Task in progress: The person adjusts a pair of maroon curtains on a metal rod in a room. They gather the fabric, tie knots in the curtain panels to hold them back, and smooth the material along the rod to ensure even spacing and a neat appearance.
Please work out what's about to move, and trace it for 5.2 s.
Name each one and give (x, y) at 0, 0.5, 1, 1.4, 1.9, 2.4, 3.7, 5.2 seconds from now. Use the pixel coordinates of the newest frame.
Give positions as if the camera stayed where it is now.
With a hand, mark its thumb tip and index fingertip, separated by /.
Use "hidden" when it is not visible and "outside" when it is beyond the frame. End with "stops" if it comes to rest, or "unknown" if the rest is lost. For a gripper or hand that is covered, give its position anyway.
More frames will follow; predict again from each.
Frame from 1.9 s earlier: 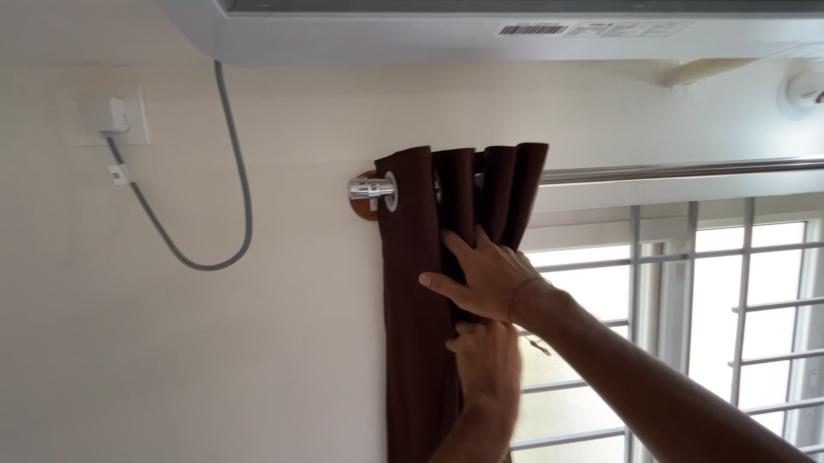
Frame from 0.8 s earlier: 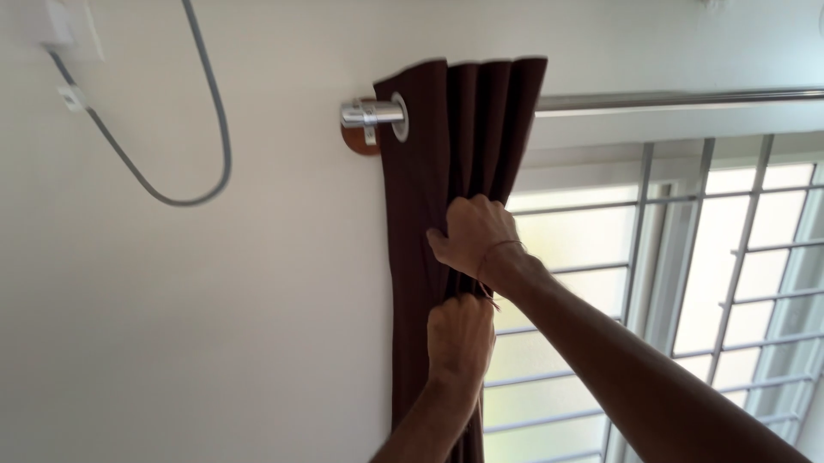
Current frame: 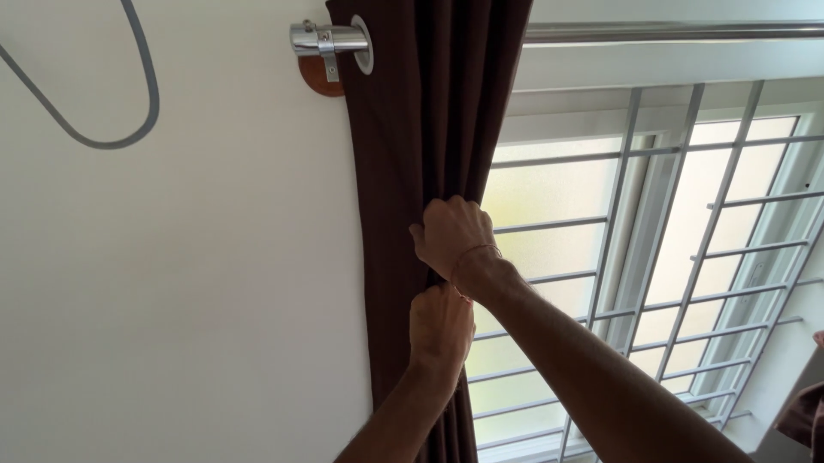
maroon eyelet curtain panel: (425, 186) (432, 225) (429, 251) (434, 286) (441, 317) (443, 336) (449, 379) (441, 398)
left hand: (454, 313)/(445, 321) (454, 338)/(449, 347) (442, 357)/(436, 363) (451, 387)/(446, 389) (465, 423)/(460, 404) (471, 450)/(469, 419) outside outside
right hand: (416, 229)/(437, 239) (420, 272)/(439, 284) (409, 300)/(431, 313) (420, 333)/(438, 346) (429, 366)/(445, 382) (427, 395)/(446, 407) outside outside

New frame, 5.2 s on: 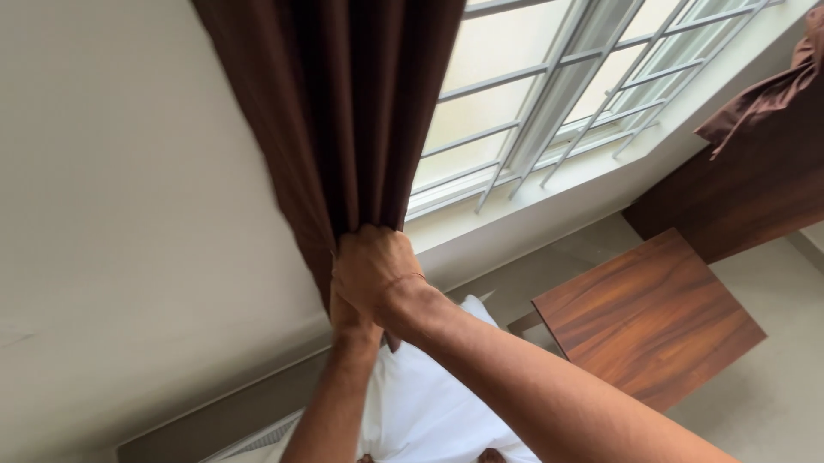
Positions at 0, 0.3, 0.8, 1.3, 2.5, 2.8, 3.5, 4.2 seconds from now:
maroon eyelet curtain panel: (354, 141) (351, 144) (313, 144) (310, 156) (346, 112) (379, 47) outside outside
left hand: (395, 294)/(388, 258) (383, 293)/(369, 267) (395, 303)/(374, 291) (380, 302)/(378, 310) (285, 298)/(287, 314) (326, 202)/(341, 204) unknown
right hand: (338, 270)/(356, 271) (351, 267)/(368, 282) (348, 291)/(374, 313) (345, 304)/(370, 324) (460, 238)/(472, 256) (448, 155)/(424, 179) outside unknown

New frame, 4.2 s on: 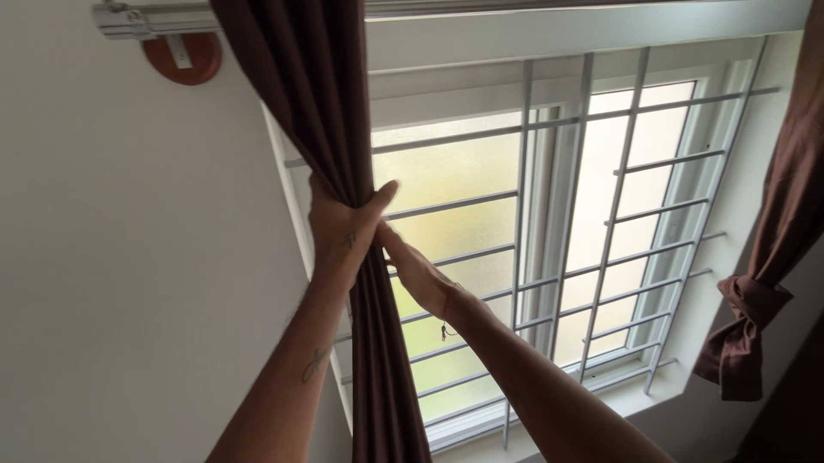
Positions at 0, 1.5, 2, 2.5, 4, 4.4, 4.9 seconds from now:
maroon eyelet curtain panel: (785, 206) (804, 143) (802, 133) (805, 130) (816, 110) (793, 136) (758, 170)
right hand: (388, 224)/(370, 215) (778, 150)/(814, 127) (788, 144)/outside (786, 118)/(818, 116) (808, 117)/outside (794, 153)/(789, 153) (763, 224)/(748, 221)

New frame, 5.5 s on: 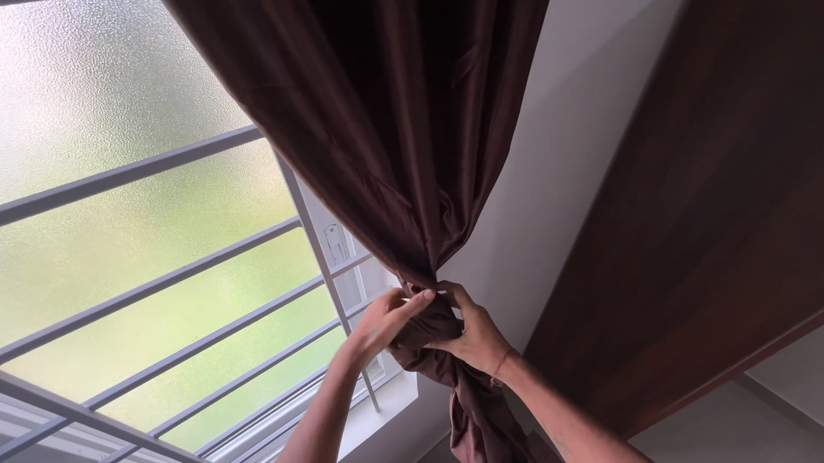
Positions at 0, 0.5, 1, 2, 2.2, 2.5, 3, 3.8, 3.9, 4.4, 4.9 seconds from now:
maroon eyelet curtain panel: (412, 186) (413, 197) (416, 201) (416, 193) (411, 192) (416, 195) (417, 192) (410, 196) stops
left hand: (429, 299)/(417, 300) (432, 350)/(394, 320) (414, 339)/(391, 323) (400, 370)/(396, 328) (395, 363)/(393, 335) (388, 372)/(387, 348) (352, 372)/(355, 346) (367, 371)/(366, 334) (365, 365)/(369, 333) (342, 357)/(328, 342) (346, 365)/(343, 348)
right hand: (420, 345)/(433, 284) (425, 322)/(437, 292) (437, 287)/(458, 283) (436, 311)/(463, 280) (406, 331)/(418, 300) (396, 341)/(383, 308) (419, 337)/(397, 334) (390, 380)/(388, 316) (409, 361)/(401, 303) (447, 349)/(427, 339) (352, 374)/(364, 333)

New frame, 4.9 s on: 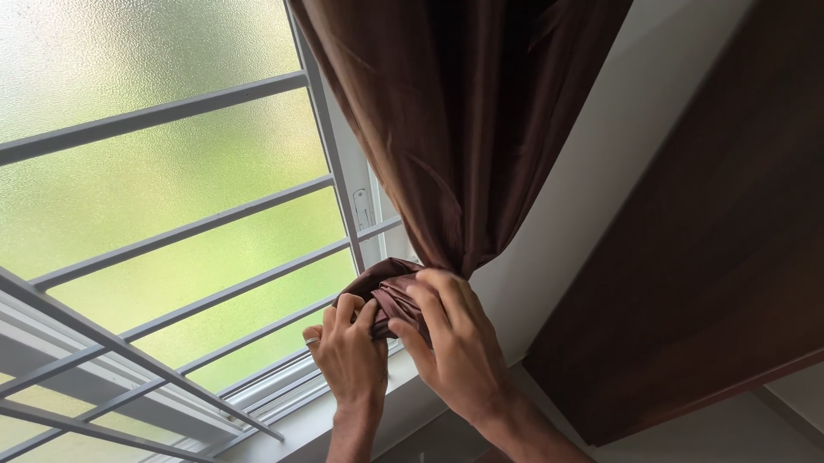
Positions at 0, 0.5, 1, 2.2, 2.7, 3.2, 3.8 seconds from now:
maroon eyelet curtain panel: (463, 167) (466, 174) (398, 195) (434, 190) (424, 153) (462, 31) outside
left hand: (375, 323)/(374, 306) (375, 332)/(375, 313) (374, 331)/(366, 338) (429, 326)/(429, 316) (407, 261)/(341, 189) outside outside
right hand: (389, 330)/(406, 291) (410, 331)/(415, 311) (488, 376)/(483, 368) (431, 289)/(432, 290) (460, 228)/(464, 219) outside outside

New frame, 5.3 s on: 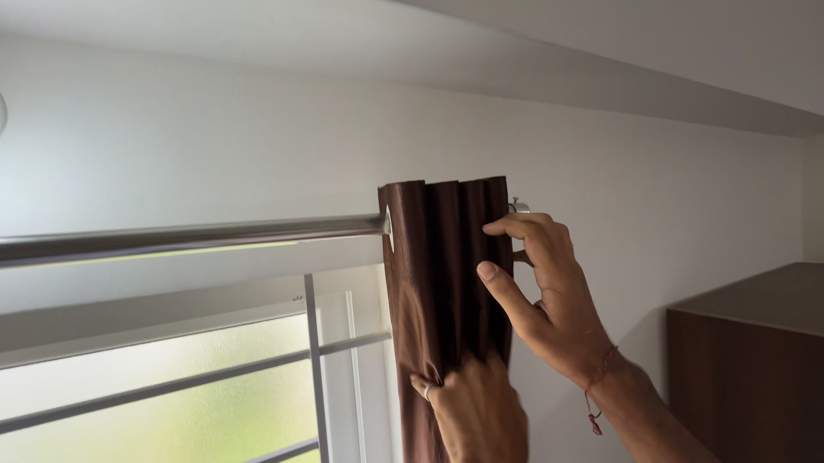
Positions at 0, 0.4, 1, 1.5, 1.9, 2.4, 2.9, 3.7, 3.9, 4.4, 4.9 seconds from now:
maroon eyelet curtain panel: (451, 341) (461, 354) (455, 352) (462, 378) (472, 386) (477, 405) (480, 417) (496, 426) (487, 434) (492, 458) outside
left hand: (507, 403)/(477, 361) (493, 458)/(484, 447) outside outside outside outside outside outside outside outside outside
right hand: (484, 270)/(487, 233) (437, 334)/(456, 285) (440, 364)/(490, 400) (447, 398)/(501, 432) (450, 443)/outside outside outside outside outside outside outside

